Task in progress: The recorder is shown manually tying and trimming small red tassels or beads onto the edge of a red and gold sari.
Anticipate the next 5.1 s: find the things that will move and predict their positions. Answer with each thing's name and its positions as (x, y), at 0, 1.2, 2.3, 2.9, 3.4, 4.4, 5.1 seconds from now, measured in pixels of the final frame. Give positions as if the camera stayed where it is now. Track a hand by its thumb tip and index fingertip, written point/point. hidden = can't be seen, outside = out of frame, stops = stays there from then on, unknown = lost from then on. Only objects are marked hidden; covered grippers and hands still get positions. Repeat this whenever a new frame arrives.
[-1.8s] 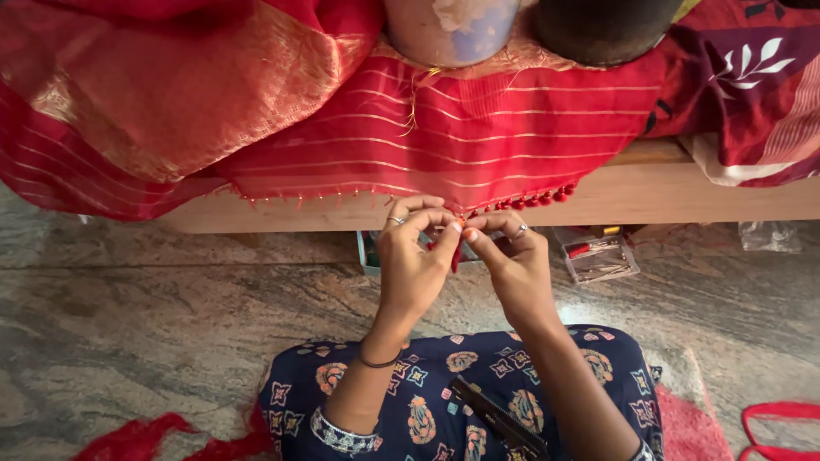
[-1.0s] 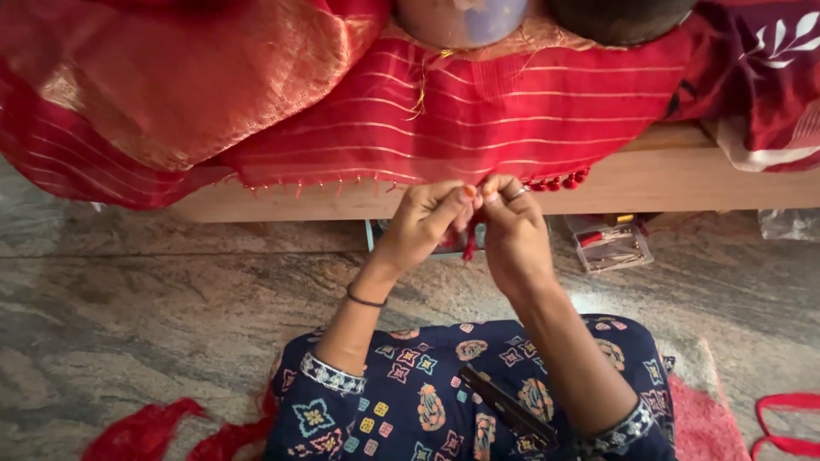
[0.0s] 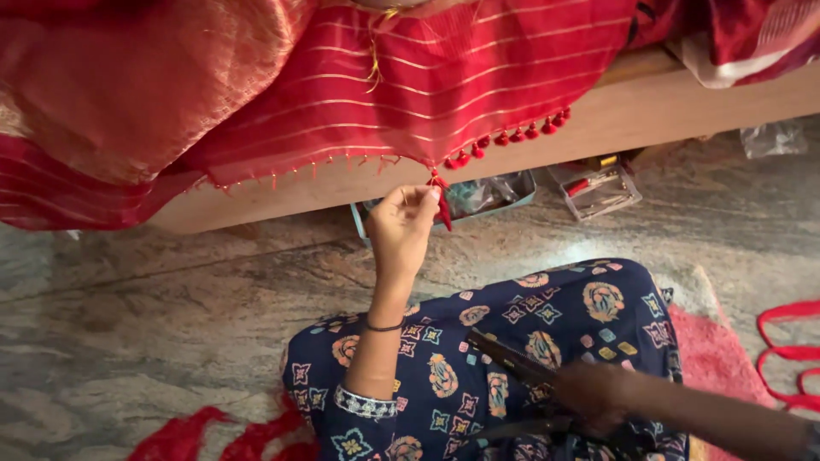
large black-handled scissors: (536, 426) (521, 271) (555, 233) (549, 211) (540, 206) (547, 207) (545, 444)
red thread bundle on a needle: (443, 205) (434, 216) (434, 206) (427, 243) (426, 230) (434, 242) (438, 244)
left hand: (438, 192)/(435, 195) (407, 190)/(411, 196) (433, 164)/(443, 163) (423, 200)/(439, 200) (423, 198)/(436, 200) (430, 195)/(440, 200) (425, 216)/(441, 214)
right hand: (575, 405)/(572, 396) (556, 311)/(567, 322) (581, 283)/(605, 291) (573, 269)/(600, 234) (554, 260)/(596, 231) (558, 256)/(601, 235) (558, 379)/(547, 358)

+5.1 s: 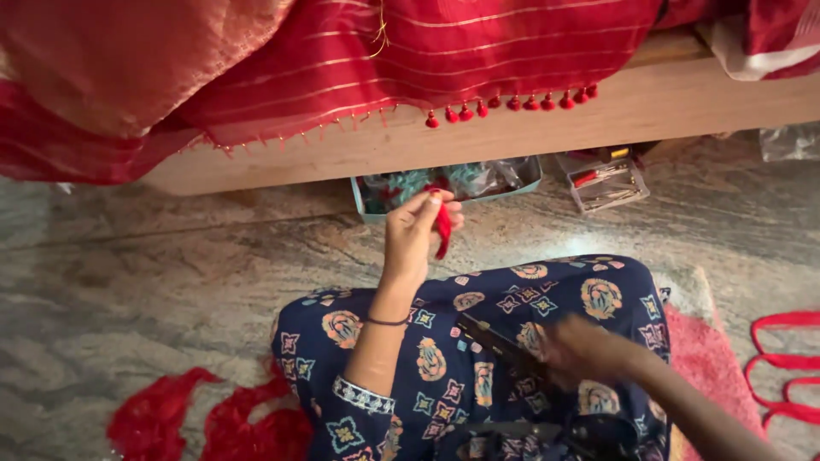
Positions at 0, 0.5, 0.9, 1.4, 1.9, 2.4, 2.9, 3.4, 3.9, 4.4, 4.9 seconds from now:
red thread bundle on a needle: (443, 225) (509, 324) (534, 331) (534, 331) (534, 331) (534, 331) (534, 331) (534, 331) (534, 331) (534, 331) (525, 337)
red and gold sari: (340, 58) (340, 58) (340, 58) (356, 75) (350, 64) (353, 64) (359, 58) (369, 58) (369, 57) (362, 55) (363, 65)
left hand: (433, 196)/(449, 196) (406, 205)/(407, 208) (413, 161)/(415, 166) (453, 164)/(466, 164) (445, 138)/(455, 138) (466, 141)/(472, 132) (480, 140)/(481, 131) (472, 139)/(484, 135) (458, 134)/(473, 131) (423, 131)/(426, 122) (440, 147)/(447, 142)
right hand: (551, 371)/(542, 349) (563, 349)/(572, 355) (642, 223)/(637, 224) (626, 111)/(628, 107) (653, 101)/(660, 105) (662, 105)/(666, 107) (670, 99)/(676, 105) (684, 97)/(687, 102) (676, 106)/(677, 102) (597, 374)/(597, 364) (567, 350)/(553, 350)

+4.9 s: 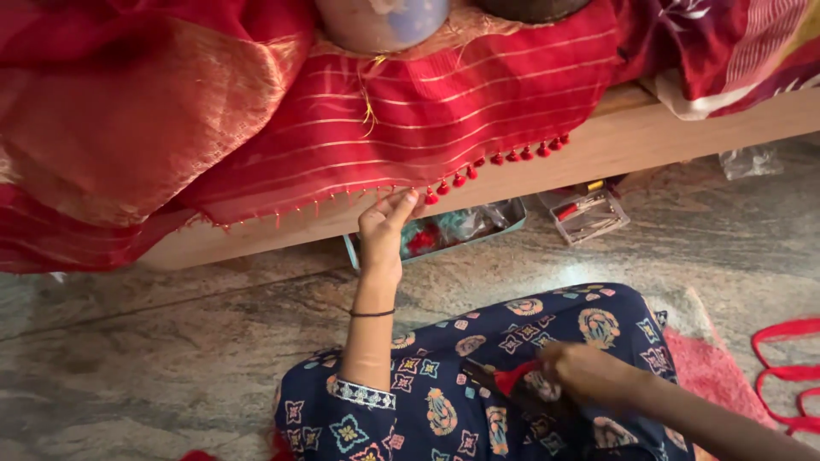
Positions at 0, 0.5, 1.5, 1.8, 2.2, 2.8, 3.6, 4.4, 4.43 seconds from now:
red thread bundle on a needle: (519, 373) (421, 239) (421, 236) (419, 240) (417, 263) (429, 247) (419, 242) (522, 273) (522, 275)
red and gold sari: (329, 132) (346, 129) (346, 121) (347, 122) (348, 122) (348, 120) (347, 122) (345, 138) (343, 139)
left hand: (412, 196)/(418, 191) (411, 211)/(412, 210) (411, 219)/(414, 221) (411, 219)/(413, 220) (409, 214)/(407, 220) (408, 216)/(405, 223) (409, 218)/(410, 221) (412, 178)/(403, 173) (411, 177)/(403, 173)
right hand: (562, 381)/(549, 382) (439, 215)/(433, 207) (426, 209)/(423, 207) (424, 211)/(421, 210) (415, 218)/(412, 216) (426, 215)/(425, 209) (425, 218)/(424, 214) (520, 247)/(522, 247) (521, 247)/(523, 246)

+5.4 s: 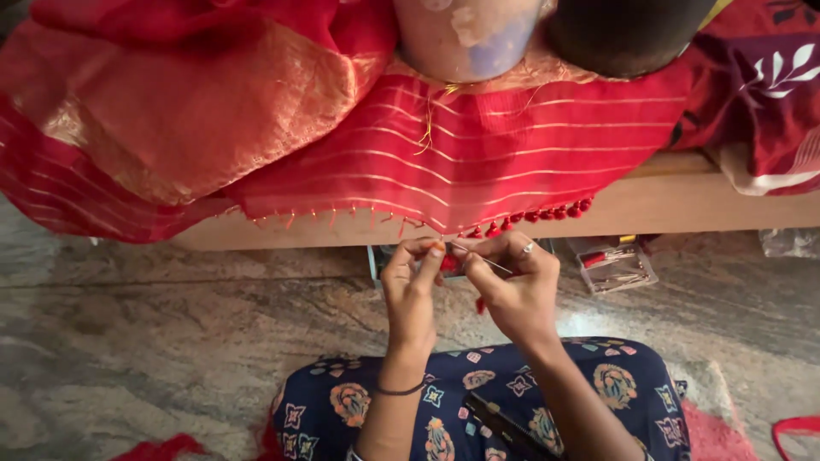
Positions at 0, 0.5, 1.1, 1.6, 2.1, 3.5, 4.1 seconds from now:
left hand: (439, 248)/(439, 248) (439, 248)/(440, 246) (435, 246)/(437, 239) (436, 250)/(438, 242) (434, 247)/(437, 242) (435, 244)/(438, 239) (419, 224)/(424, 202)
right hand: (472, 255)/(473, 259) (463, 250)/(465, 254) (462, 250)/(468, 257) (457, 245)/(463, 251) (458, 248)/(464, 253) (457, 249)/(460, 253) (496, 262)/(496, 264)

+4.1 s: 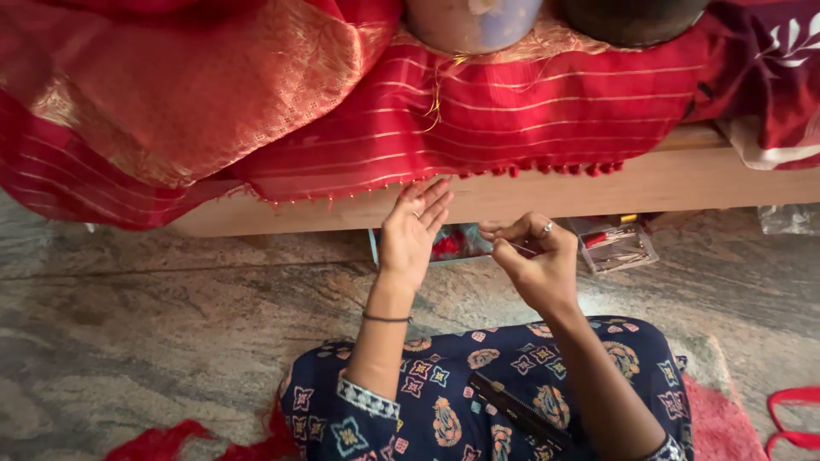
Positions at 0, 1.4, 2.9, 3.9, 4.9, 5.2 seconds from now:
red thread bundle on a needle: hidden hidden hidden hidden (472, 290) (471, 198)
left hand: (421, 202)/(426, 180) (447, 228)/(448, 226) (438, 226)/(437, 221) (434, 222)/(433, 217) (462, 231)/(460, 220) (465, 231)/(463, 221)
right hand: (500, 239)/(500, 241) (468, 222)/(470, 219) (464, 227)/(466, 230) (460, 218)/(459, 217) (467, 235)/(486, 208) (478, 221)/(485, 196)

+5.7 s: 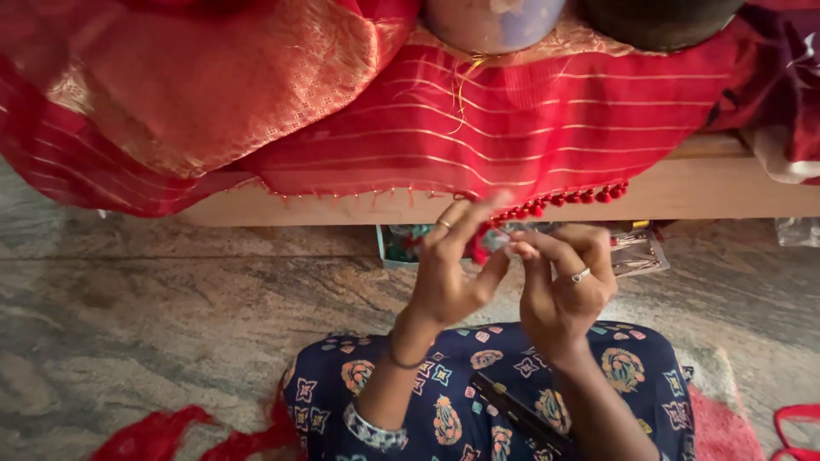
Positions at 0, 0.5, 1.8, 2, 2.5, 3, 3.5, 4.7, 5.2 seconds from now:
red thread bundle on a needle: (483, 246) (485, 242) (515, 162) (511, 165) (504, 168) (504, 167) (510, 171) (474, 215) (483, 210)
left hand: (502, 243)/(486, 197) (483, 209)/(502, 204) (485, 230)/(495, 211) (475, 239)/(460, 185) (471, 243)/(458, 244) (479, 234)/(482, 216) (484, 229)/(489, 216) (474, 221)/(469, 204) (475, 226)/(473, 212)
right hand: (520, 237)/(524, 232) (502, 189)/(498, 185) (584, 30)/(590, 30) (585, 31)/(591, 31) (551, 63)/(553, 62) (541, 59)/(557, 58) (565, 127)/(570, 127) (487, 220)/(480, 216) (483, 222)/(480, 217)

